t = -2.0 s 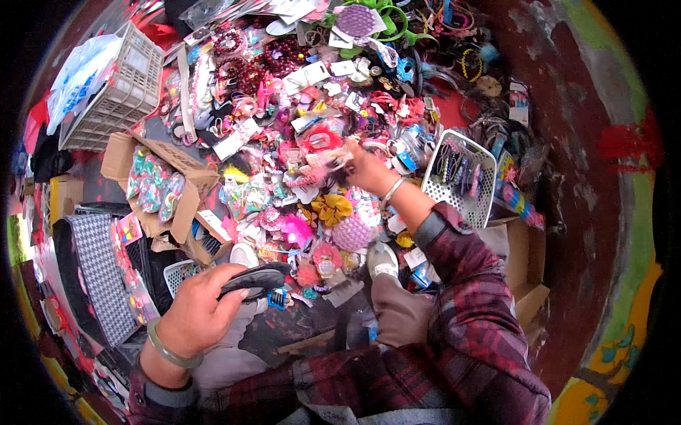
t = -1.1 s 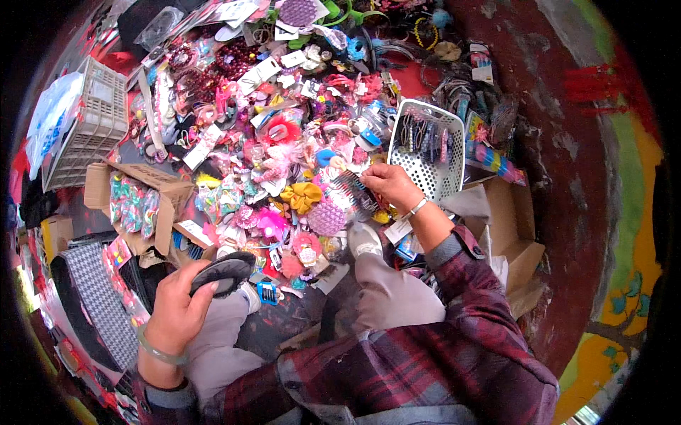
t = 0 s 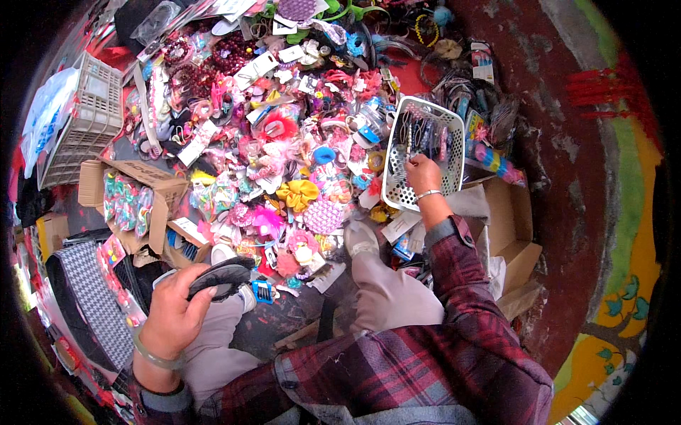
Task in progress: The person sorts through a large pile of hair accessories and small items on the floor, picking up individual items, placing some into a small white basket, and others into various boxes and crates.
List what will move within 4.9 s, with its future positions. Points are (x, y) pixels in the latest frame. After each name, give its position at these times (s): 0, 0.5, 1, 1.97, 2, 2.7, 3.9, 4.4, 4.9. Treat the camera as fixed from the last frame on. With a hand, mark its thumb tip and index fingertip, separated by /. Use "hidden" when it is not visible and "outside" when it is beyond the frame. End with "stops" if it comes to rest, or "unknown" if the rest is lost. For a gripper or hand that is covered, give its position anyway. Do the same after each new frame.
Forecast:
stack of black oval hair clips: (225, 277) (225, 277) (225, 280) (232, 279) (232, 280) (226, 284) (191, 261) (201, 271) (206, 269)
blue card of black hairpins: hidden hidden hidden (305, 138) (302, 139) (299, 169) (293, 255) hidden hidden
left hand: (208, 293)/(205, 273) (212, 291)/(209, 271) (214, 296)/(210, 273) (219, 299)/(216, 273) (220, 298)/(216, 273) (215, 303)/(212, 277) (184, 274)/(179, 250) (192, 290)/(186, 264) (196, 287)/(194, 266)
right hand: (407, 163)/(412, 164) (399, 154)/(404, 155) (376, 123)/(377, 122) (299, 147)/(308, 130) (297, 150)/(305, 131) (311, 162)/(311, 145) (300, 243)/(293, 241) (341, 153)/(336, 149) (331, 133)/(334, 124)

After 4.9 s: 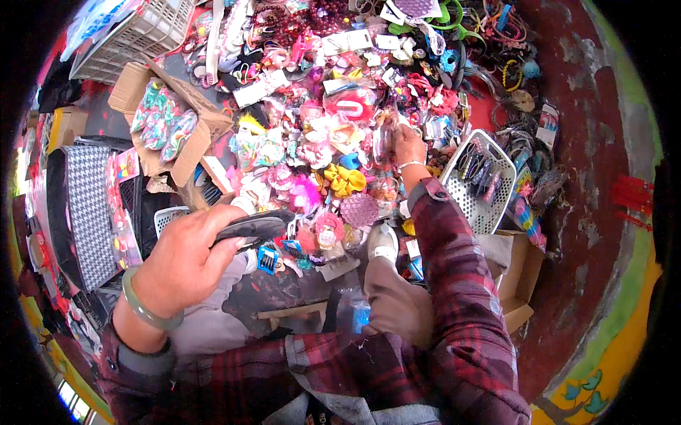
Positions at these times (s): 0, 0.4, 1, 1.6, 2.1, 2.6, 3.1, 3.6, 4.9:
stack of black oval hair clips: (255, 227) (258, 232) (256, 235) (254, 237) (257, 241) stops
clear packet with pinkish hair comb: (389, 125) (410, 121) (392, 131) (386, 146) (467, 200) (448, 181) (452, 183) hidden hidden
clear packet with hair clip: hidden hidden hidden hidden hidden hidden hidden (401, 160) (470, 186)
right hand: (396, 133)/(401, 125) (419, 139)/(417, 137) (400, 136)/(394, 129) (397, 154)/(395, 143) (475, 203)/(475, 199) (459, 170)/(456, 177) (451, 182)/(455, 183) (404, 183)/(404, 173) (478, 198)/(474, 200)

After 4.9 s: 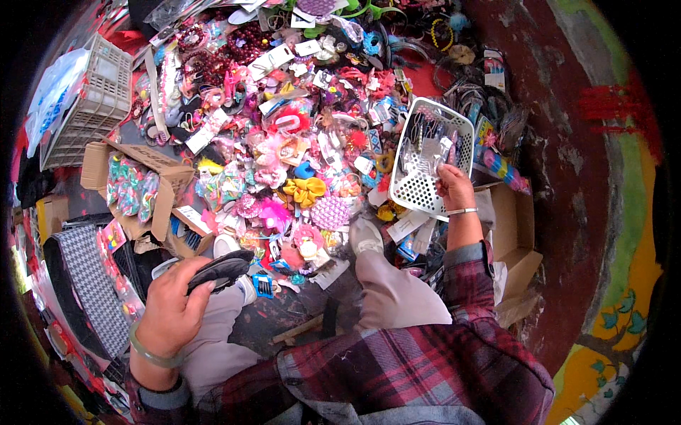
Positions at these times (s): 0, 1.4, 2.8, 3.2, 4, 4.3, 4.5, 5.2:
long bag of colorful hair ties: hidden hidden (286, 210) (301, 204) stops
right hand: (439, 164)/(436, 167) (382, 145)/(381, 136) (284, 196)/(278, 179) (315, 158)/(303, 165) (359, 116)/(375, 117) (338, 112)/(347, 107) (317, 111)/(326, 106) (398, 91)/(403, 92)

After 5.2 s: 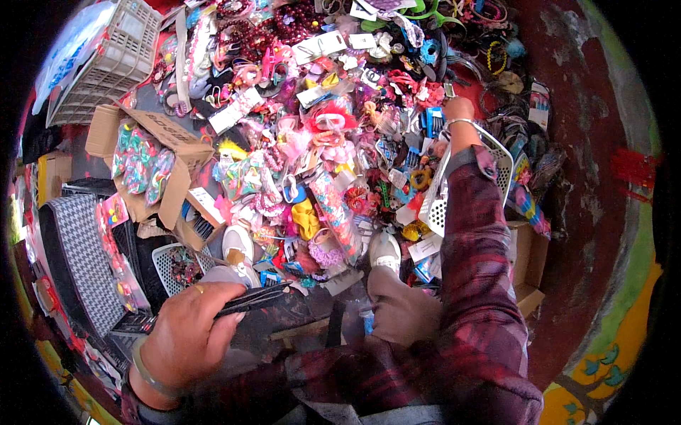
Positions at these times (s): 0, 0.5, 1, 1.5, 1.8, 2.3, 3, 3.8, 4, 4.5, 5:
stack of black oval hair clips: (253, 299) (255, 299) (256, 302) (261, 291) (260, 276) (259, 285) (264, 295) (258, 298) (259, 303) (263, 311) (201, 277)
bunch of blue hairpin cards: (433, 121) (433, 121) (433, 121) (433, 115) (425, 124) (417, 115) (406, 136) (404, 134) (403, 134) (400, 132) (338, 199)
left hand: (237, 319)/(237, 291) (239, 318)/(240, 291) (240, 322)/(240, 295) (244, 312)/(245, 285) (244, 296)/(246, 269) (243, 304)/(243, 277) (248, 313)/(248, 285) (242, 318)/(243, 291) (244, 322)/(244, 294) (251, 332)/(249, 305) (193, 294)/(186, 266)
right hand: (442, 107)/(446, 108) (399, 148)/(399, 143) (402, 145)/(403, 145) (432, 117)/(437, 118) (429, 119)/(431, 120) (411, 125)/(415, 120) (378, 151)/(382, 151) (401, 140)/(396, 138) (415, 136)/(412, 134) (423, 132)/(422, 131) (364, 183)/(358, 177)

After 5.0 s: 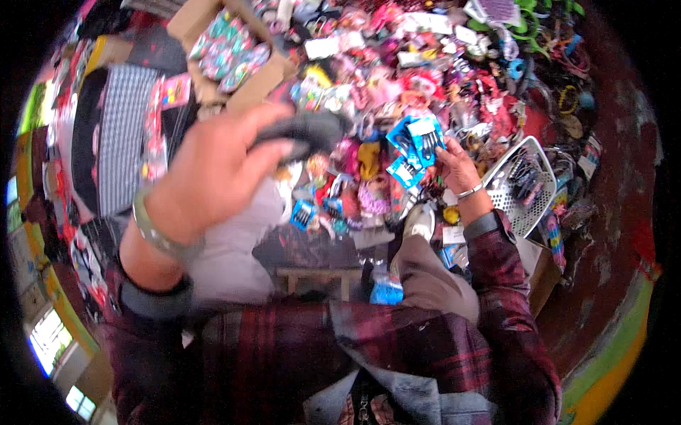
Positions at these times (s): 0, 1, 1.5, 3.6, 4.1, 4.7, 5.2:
stack of black oval hair clips: (303, 134) (329, 172) (339, 179) (348, 188) (331, 179) (337, 186) (346, 190)
bunch of blue hairpin cards: (415, 148) (326, 217) stops
clear packet with brown hair comb: hidden hidden hidden hidden (460, 123) (492, 110) (522, 174)
left hand: (285, 147)/(292, 118) (300, 186)/(315, 154) (313, 193)/(326, 162) (323, 197)/(337, 169) (312, 192)/(323, 166) (314, 198)/(327, 170) (321, 202)/(338, 176)
right hand: (436, 148)/(433, 141) (454, 148)/(461, 142) (465, 140)/(466, 141) (481, 131)/(482, 134) (457, 140)/(462, 139) (497, 124)/(497, 125) (521, 188)/(523, 186)

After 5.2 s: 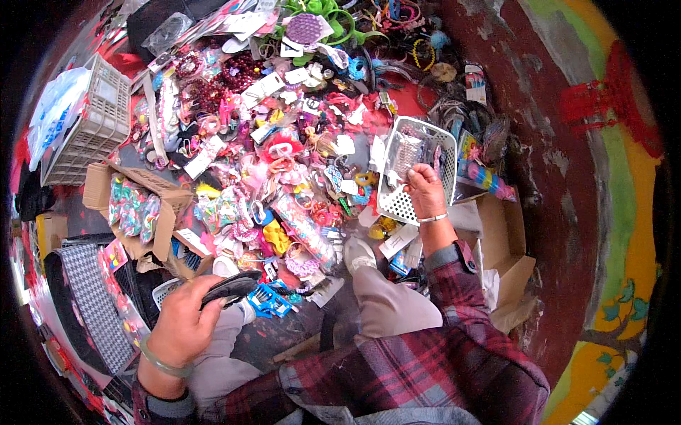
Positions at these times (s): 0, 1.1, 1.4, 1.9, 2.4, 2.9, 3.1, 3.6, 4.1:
clear packet with brown hair comb: (404, 159) (410, 175) (407, 175) (398, 172) (393, 170) (393, 167) (395, 167) hidden hidden
right hand: (412, 172)/(413, 169) (421, 182)/(421, 183) (417, 183)/(417, 184) (407, 180)/(408, 180) (400, 180)/(401, 172) (399, 177)/(401, 169) (400, 183)/(407, 171) (444, 188)/(457, 181) (437, 194)/(438, 193)

